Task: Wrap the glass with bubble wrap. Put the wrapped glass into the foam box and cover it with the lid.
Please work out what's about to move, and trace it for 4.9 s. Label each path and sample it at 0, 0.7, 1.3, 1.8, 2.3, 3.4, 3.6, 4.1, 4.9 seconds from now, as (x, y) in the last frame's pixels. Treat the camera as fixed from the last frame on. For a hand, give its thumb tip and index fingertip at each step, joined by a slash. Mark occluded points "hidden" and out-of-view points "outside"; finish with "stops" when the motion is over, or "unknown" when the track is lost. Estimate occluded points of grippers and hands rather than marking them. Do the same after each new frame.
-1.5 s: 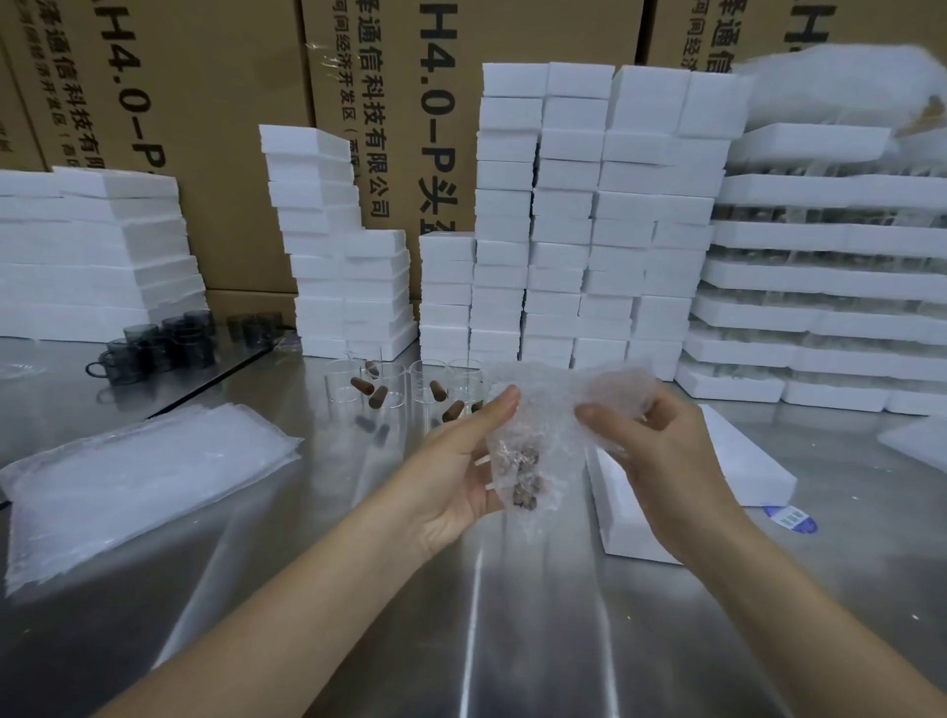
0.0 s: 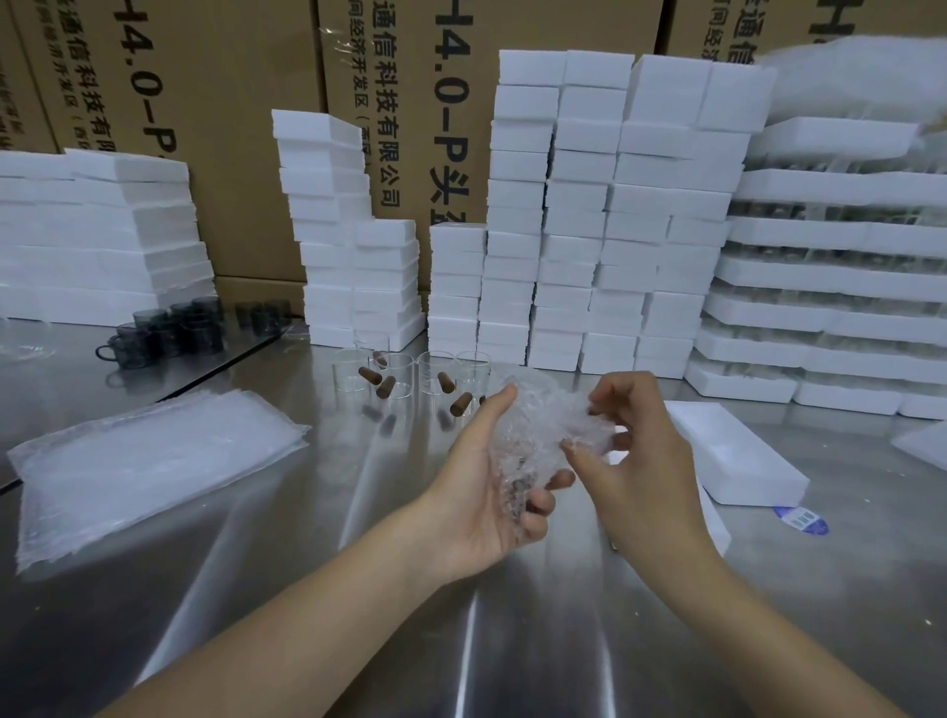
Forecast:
clear glass cup with brown handle: (525, 463) (532, 477) (529, 492) (687, 433) (640, 471) (640, 491) (646, 499) (629, 500) (589, 461)
bubble wrap bag: (542, 438) (547, 442) (538, 483) (699, 427) (649, 461) (654, 485) (661, 492) (642, 493) (602, 462)
white foam box base: (684, 503) (684, 503) (684, 503) (684, 503) (622, 516) (641, 530) (647, 526) (620, 524) (590, 501)
left hand: (524, 386)/(577, 448) (555, 402)/(572, 447) (577, 429)/(591, 450) (596, 471)/(595, 455) (568, 507)/(574, 465) (593, 556)/(592, 423) (591, 550)/(596, 420) (560, 539)/(575, 442) (543, 515)/(553, 426)
right hand: (570, 446)/(587, 408) (561, 451)/(601, 436) (562, 468)/(537, 436) (707, 418)/(698, 416) (648, 442)/(653, 435) (669, 488)/(702, 484) (673, 494)/(698, 487) (652, 460)/(670, 477) (686, 430)/(699, 428)

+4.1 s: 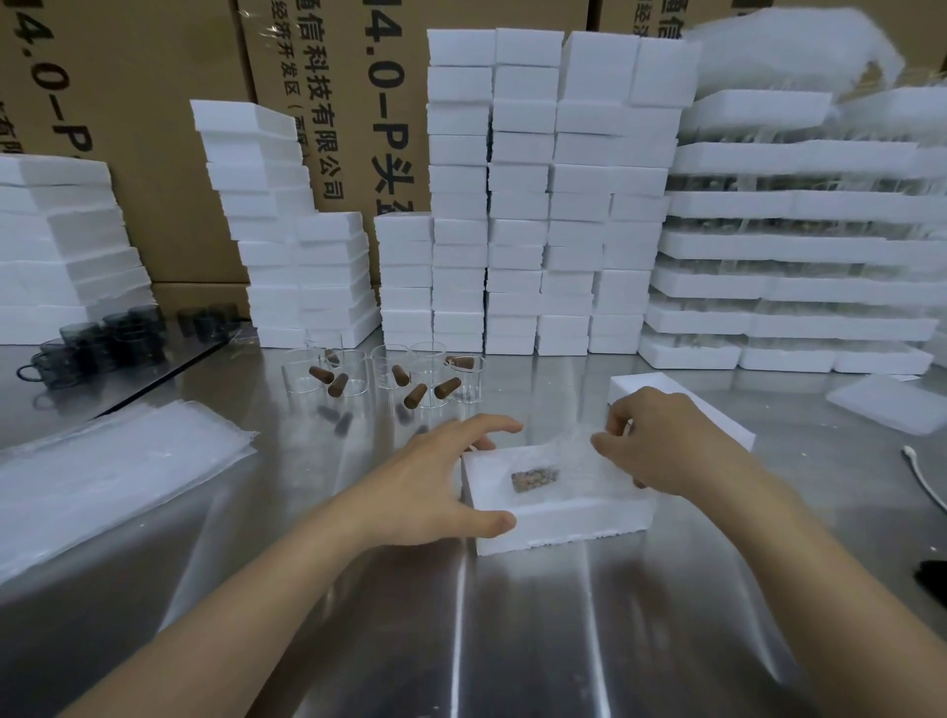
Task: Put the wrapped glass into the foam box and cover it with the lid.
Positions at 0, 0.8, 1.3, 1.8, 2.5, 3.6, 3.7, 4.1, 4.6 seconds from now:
clear glass cup with brown handle: (556, 475) (517, 440) (517, 440) (517, 440) hidden hidden hidden hidden hidden
bubble wrap bag: (570, 468) (530, 440) (530, 440) (530, 440) hidden hidden hidden hidden hidden
white foam box base: (558, 500) (534, 480) (507, 475) (507, 475) (507, 475) (507, 475) (507, 475) (506, 483) (512, 477)
white foam box lid: (681, 406) (659, 402) (607, 353) (520, 356) (512, 404) (507, 423) (506, 426) (508, 427) (517, 420)
left hand: (511, 521)/(522, 423) (495, 499)/(501, 410) (494, 441)/(475, 357) (455, 365)/(406, 293) (427, 394)/(434, 411) (430, 405)/(446, 385) (430, 404)/(445, 386) (437, 407)/(445, 393) (450, 403)/(464, 410)
right hand: (600, 435)/(617, 449) (633, 403)/(646, 400) (644, 371)/(635, 351) (628, 316)/(614, 313) (589, 381)/(586, 373) (580, 400)/(564, 390) (578, 406)/(556, 396) (575, 404)/(556, 400) (588, 409)/(569, 403)

